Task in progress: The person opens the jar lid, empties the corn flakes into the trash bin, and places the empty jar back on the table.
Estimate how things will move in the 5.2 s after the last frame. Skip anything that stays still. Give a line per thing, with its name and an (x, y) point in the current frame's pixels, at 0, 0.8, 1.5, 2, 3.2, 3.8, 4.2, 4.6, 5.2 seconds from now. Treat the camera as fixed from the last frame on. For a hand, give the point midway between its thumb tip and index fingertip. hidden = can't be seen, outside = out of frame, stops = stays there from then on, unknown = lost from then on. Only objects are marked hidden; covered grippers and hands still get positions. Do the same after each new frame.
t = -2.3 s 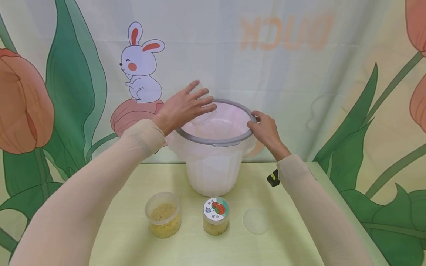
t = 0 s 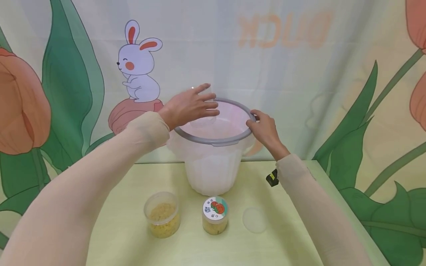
clear plastic jar without lid: (201, 108) (203, 107) (202, 99) (195, 98) (194, 104) (192, 122) (186, 131) (184, 138) (183, 150)
left hand: (199, 116) (202, 115) (200, 106) (192, 101) (186, 108) (184, 125) (180, 133) (178, 140) (178, 150)
right hand: (240, 118) (240, 118) (241, 118) (241, 118) (240, 118) (240, 118) (240, 117) (238, 116) (234, 125)

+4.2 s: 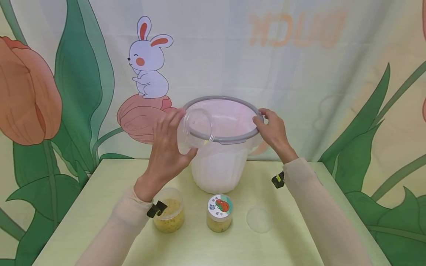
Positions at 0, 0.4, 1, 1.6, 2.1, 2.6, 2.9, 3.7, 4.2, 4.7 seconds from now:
clear plastic jar without lid: (195, 129) (193, 136) (192, 147) (195, 161) (204, 181) (215, 198) (221, 207) (234, 227) (243, 240) (246, 240)
left hand: (189, 130) (187, 136) (186, 147) (192, 159) (200, 174) (210, 190) (217, 199) (227, 217) (235, 227) (238, 228)
right hand: (247, 116) (246, 115) (242, 123) (237, 142) (239, 157) (244, 167) (247, 171) (249, 184) (251, 189) (253, 190)

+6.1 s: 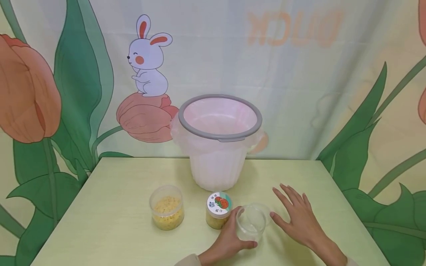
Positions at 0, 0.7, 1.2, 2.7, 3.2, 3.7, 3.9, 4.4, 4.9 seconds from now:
clear plastic jar without lid: (250, 224) (255, 213) (257, 207) (258, 203) stops
left hand: (241, 213) (244, 205) (246, 199) (244, 194) (237, 194) (223, 194) (218, 193) (208, 197) (200, 200)
right hand: (261, 193) (265, 195) (266, 195) (264, 187) (259, 184) (246, 182) (240, 182) (222, 184) (210, 191)

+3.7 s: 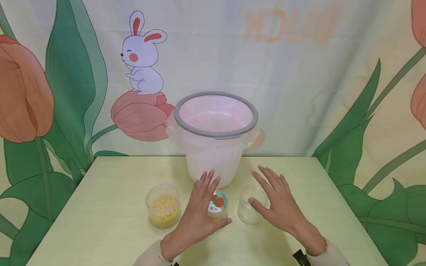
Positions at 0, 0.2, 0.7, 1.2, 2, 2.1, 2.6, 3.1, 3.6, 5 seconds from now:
corn flake jar with tomato-label lid: (216, 208) (216, 208) (216, 208) (216, 208) (216, 208) (216, 208) (212, 207) (211, 205) (211, 194) (217, 184)
left hand: (220, 192) (214, 191) (204, 195) (197, 198) (194, 203) (194, 203) (194, 203) (193, 200) (192, 196) (212, 179)
right hand: (242, 179) (236, 179) (218, 182) (206, 189) (200, 194) (200, 194) (201, 195) (202, 193) (204, 186) (211, 177)

